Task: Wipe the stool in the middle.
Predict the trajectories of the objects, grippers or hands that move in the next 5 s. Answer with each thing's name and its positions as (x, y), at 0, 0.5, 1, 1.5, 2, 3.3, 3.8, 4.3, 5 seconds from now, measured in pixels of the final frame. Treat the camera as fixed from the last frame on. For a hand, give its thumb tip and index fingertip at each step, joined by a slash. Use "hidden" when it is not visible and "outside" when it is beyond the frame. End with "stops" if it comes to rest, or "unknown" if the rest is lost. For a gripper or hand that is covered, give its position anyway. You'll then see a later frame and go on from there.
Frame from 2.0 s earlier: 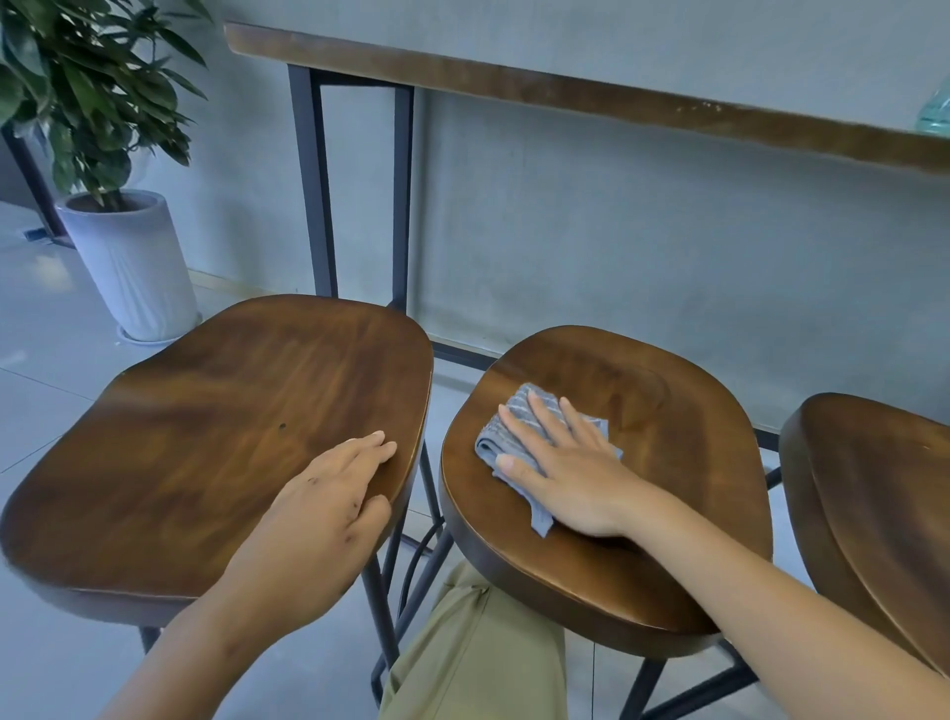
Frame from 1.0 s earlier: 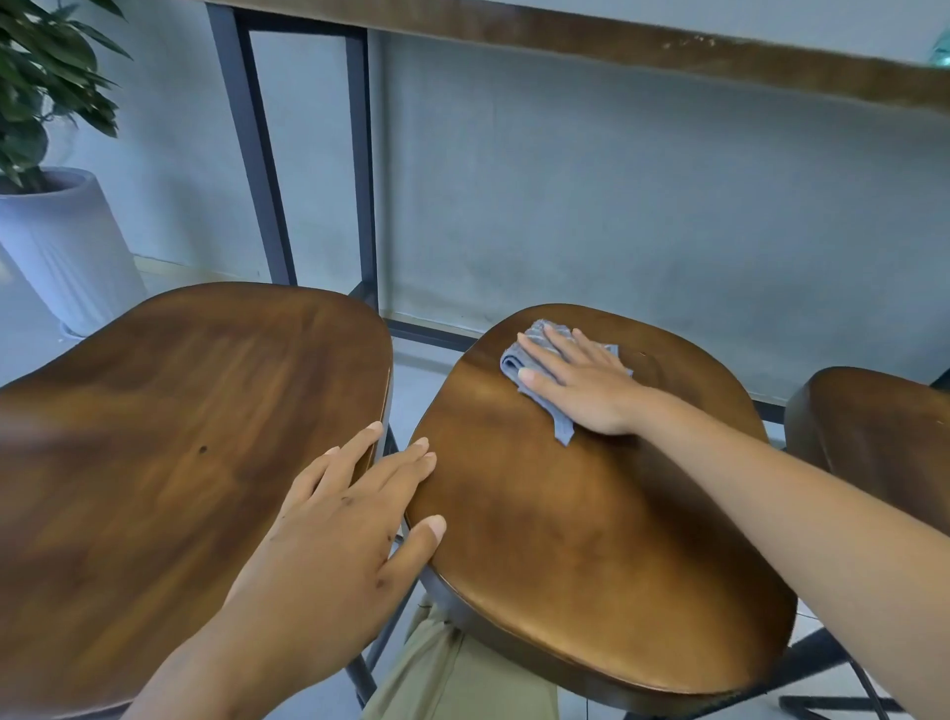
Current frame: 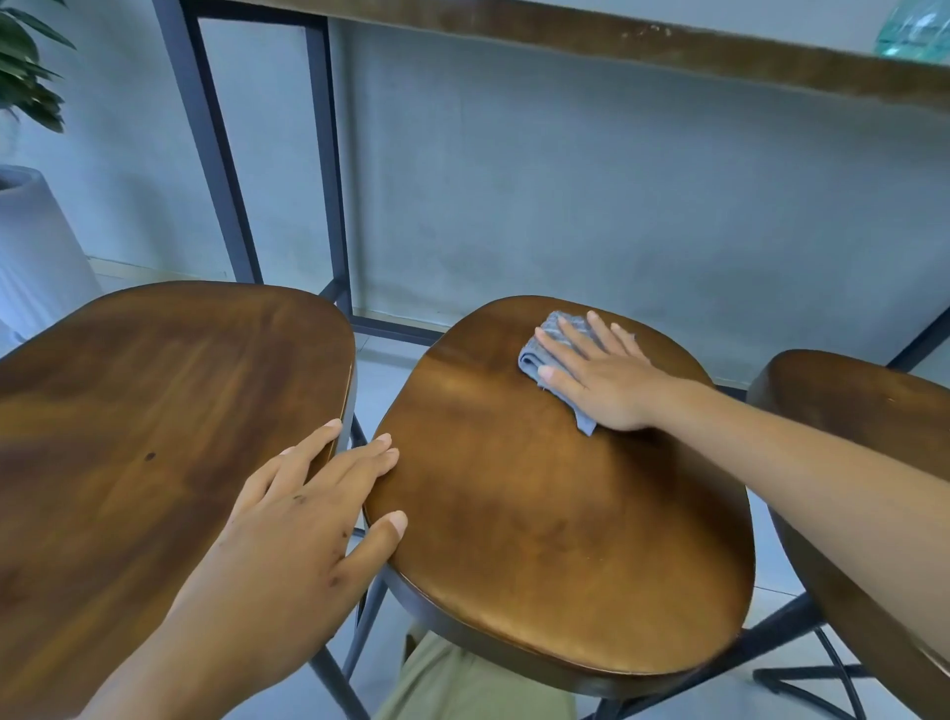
blue-gray striped cloth: (570, 361) (614, 344) (573, 470) (590, 424) (558, 593) (681, 500) (657, 378) (644, 329) (466, 308)
left hand: (399, 507)/(407, 427) (406, 493)/(403, 429) (400, 500)/(397, 436) (400, 499)/(399, 438) (397, 501)/(395, 439) (403, 498)/(397, 439) (405, 497)/(398, 438) (394, 501)/(402, 431) (395, 511)/(390, 471)
right hand: (544, 366)/(540, 330) (568, 342)/(593, 311) (538, 485)/(534, 417) (547, 424)/(562, 379) (514, 623)/(504, 512) (662, 540)/(620, 467) (635, 405)/(633, 352) (644, 348)/(659, 327) (456, 295)/(485, 320)

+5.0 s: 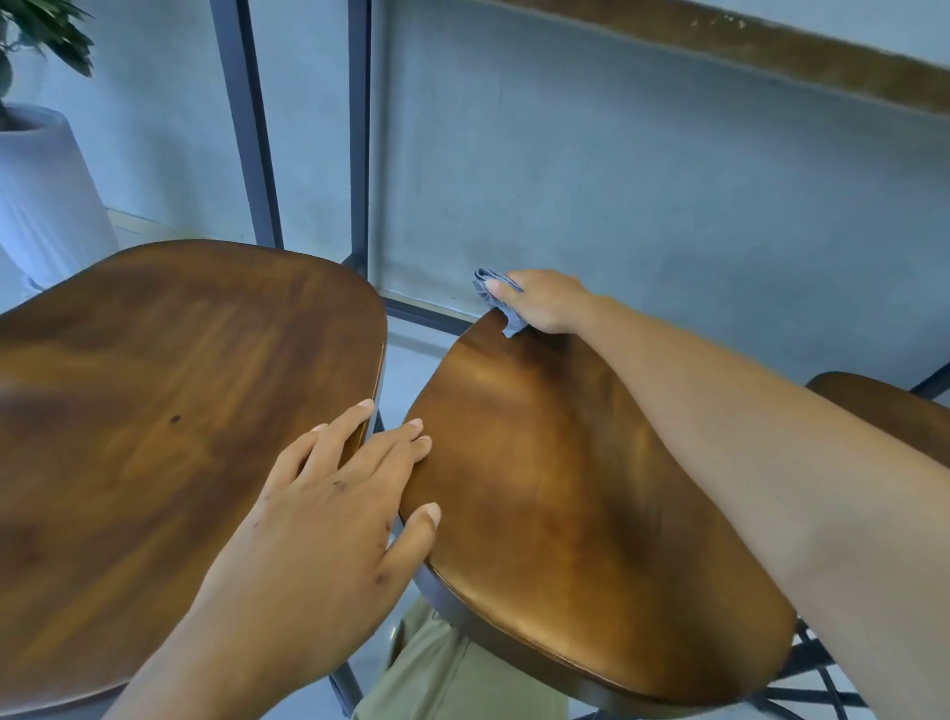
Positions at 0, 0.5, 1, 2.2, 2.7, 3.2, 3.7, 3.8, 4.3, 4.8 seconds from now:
blue-gray striped cloth: (500, 297) (576, 299) (609, 305) (704, 396) (687, 362) (724, 482) (728, 431) (735, 445) (737, 638) (800, 654)
left hand: (429, 503)/(420, 458) (442, 491)/(439, 426) (435, 495)/(435, 436) (427, 504)/(418, 456) (438, 499)/(437, 423) (437, 496)/(436, 428) stops
right hand: (492, 282)/(518, 311) (568, 281)/(581, 309) (603, 303)/(632, 296) (696, 393)/(742, 361) (691, 356)/(713, 335) (718, 472)/(763, 431) (722, 424)/(766, 399) (730, 439)/(759, 419) (719, 631)/(833, 605) (746, 711)/(836, 587)

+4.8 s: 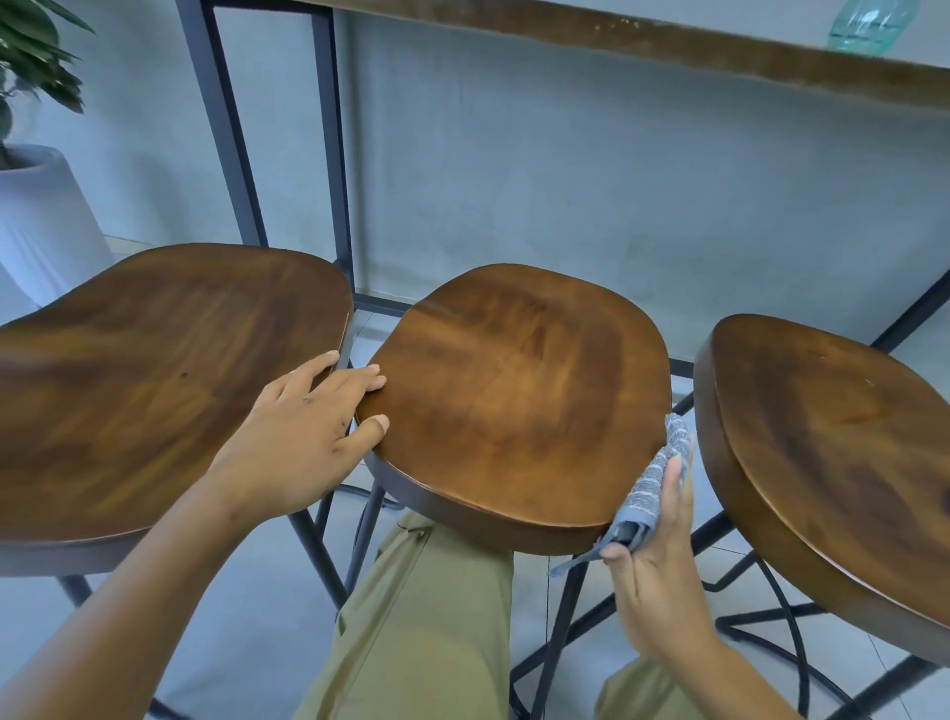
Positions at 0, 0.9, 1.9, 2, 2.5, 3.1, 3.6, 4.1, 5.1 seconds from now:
blue-gray striped cloth: (649, 493) (514, 511) (356, 424) (343, 422) (360, 477) (380, 368) (379, 386) (404, 330) (470, 279)
left hand: (382, 406)/(386, 370) (365, 390)/(380, 362) (281, 421)/(280, 368) (279, 420)/(281, 367) (278, 414)/(280, 361) (301, 430)/(278, 354) (295, 429)/(274, 350) (290, 434)/(279, 354) (284, 427)/(283, 352)
right hand: (608, 533)/(678, 447) (469, 557)/(448, 497) (334, 469)/(332, 432) (317, 442)/(327, 418) (331, 465)/(340, 468) (373, 334)/(393, 366) (362, 348)/(393, 376) (411, 300)/(423, 322) (464, 258)/(496, 289)

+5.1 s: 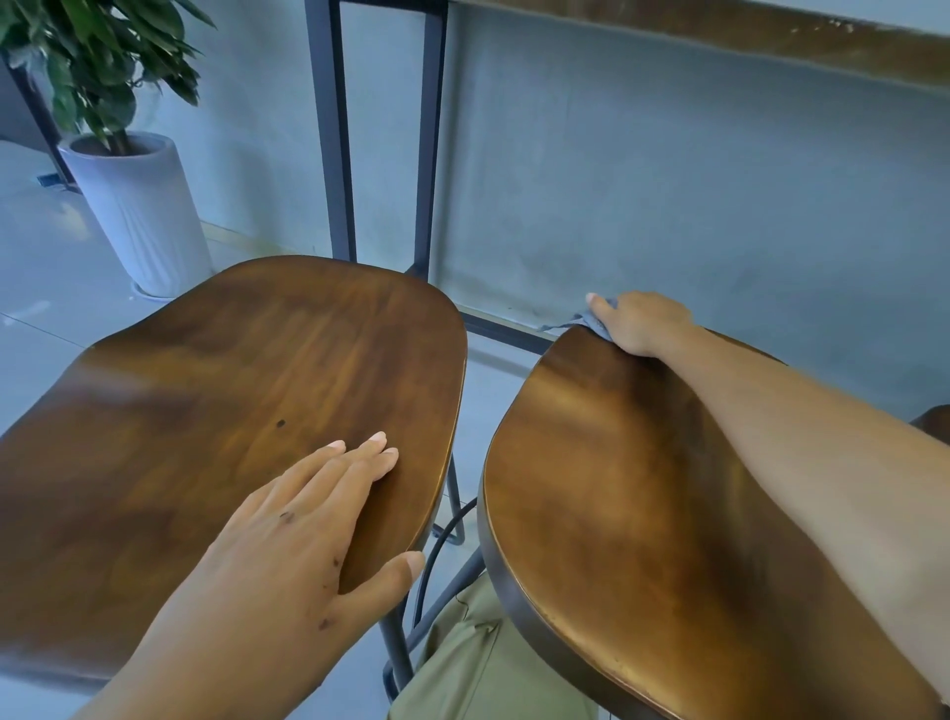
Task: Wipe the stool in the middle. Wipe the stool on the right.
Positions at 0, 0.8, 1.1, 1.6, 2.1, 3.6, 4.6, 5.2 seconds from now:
blue-gray striped cloth: (592, 321) (762, 342) (949, 376) outside outside outside outside outside
left hand: (426, 557)/(408, 422) (486, 539)/(475, 446) (655, 617)/(618, 488) outside/(905, 589) outside/(937, 542) outside/(925, 547) outside/(910, 549) outside/(916, 544)
right hand: (589, 296)/(621, 335) (798, 331)/(809, 332) outside outside outside/(948, 455) outside outside outside

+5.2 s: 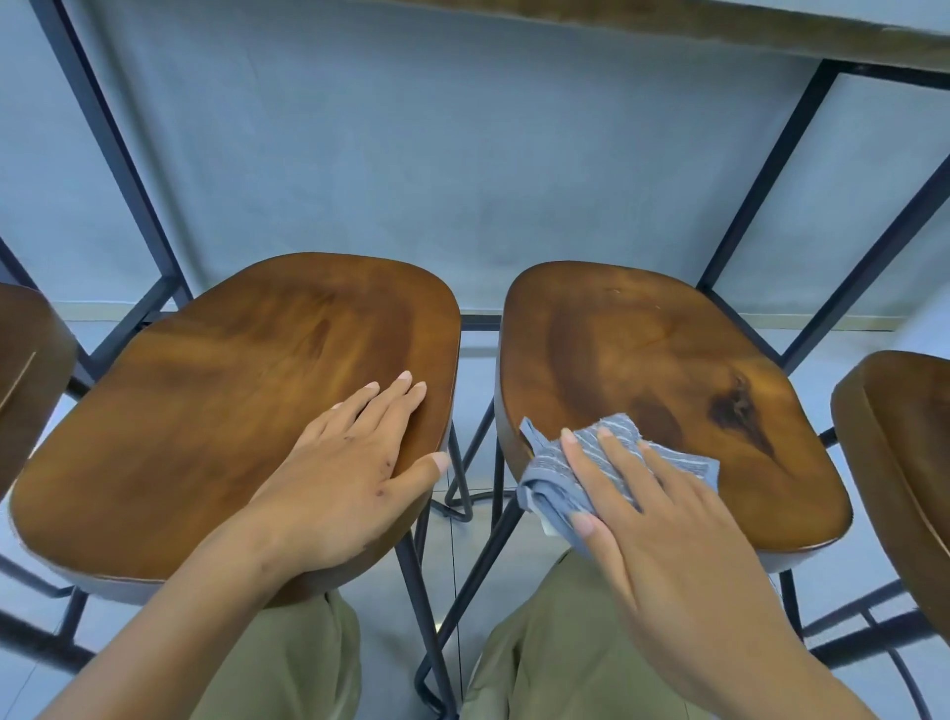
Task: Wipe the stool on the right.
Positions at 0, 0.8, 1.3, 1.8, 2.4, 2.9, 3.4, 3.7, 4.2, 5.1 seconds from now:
blue-gray striped cloth: (606, 475) (571, 321) (578, 358) (583, 272) (609, 329) (628, 280) (648, 321) (668, 394) (681, 365) (713, 499)
left hand: (443, 442)/(428, 370) (451, 445)/(432, 368) (536, 419)/(526, 344) (551, 433)/(542, 360) (556, 434)/(542, 360) (555, 438)/(545, 361) (557, 439)/(543, 363) (555, 444)/(540, 368) stops
right hand: (582, 503)/(571, 461) (543, 327)/(546, 297) (554, 377)/(544, 332) (556, 279)/(558, 255) (583, 343)/(580, 309) (599, 292)/(610, 262) (619, 330)/(627, 301) (640, 407)/(641, 360) (630, 374)/(645, 336) (686, 529)/(669, 477)

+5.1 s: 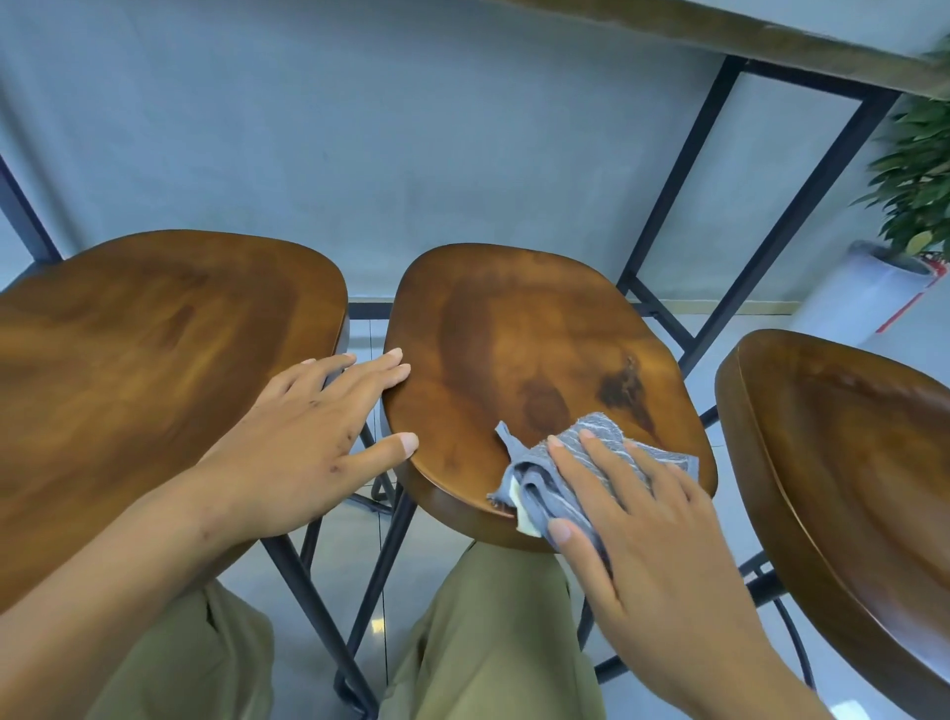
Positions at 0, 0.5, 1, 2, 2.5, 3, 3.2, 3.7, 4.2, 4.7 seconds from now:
blue-gray striped cloth: (586, 478) (632, 409) (628, 416) (586, 318) (592, 316) (573, 271) (572, 258) (458, 211) (399, 254) (500, 243)
left hand: (412, 432)/(414, 358) (412, 428)/(414, 355) (409, 430)/(414, 354) (413, 431)/(418, 350) (413, 418)/(422, 349) (416, 428)/(417, 366) (417, 424)/(420, 359) (417, 428)/(410, 381) (418, 417)/(417, 358) (415, 417)/(415, 359)
right hand: (556, 511)/(550, 459) (628, 429)/(614, 383) (607, 440)/(595, 388) (576, 329)/(585, 298) (587, 330)/(583, 295) (571, 274)/(586, 261) (579, 269)/(586, 270) (464, 212)/(469, 224) (409, 233)/(439, 266) (506, 233)/(517, 263)

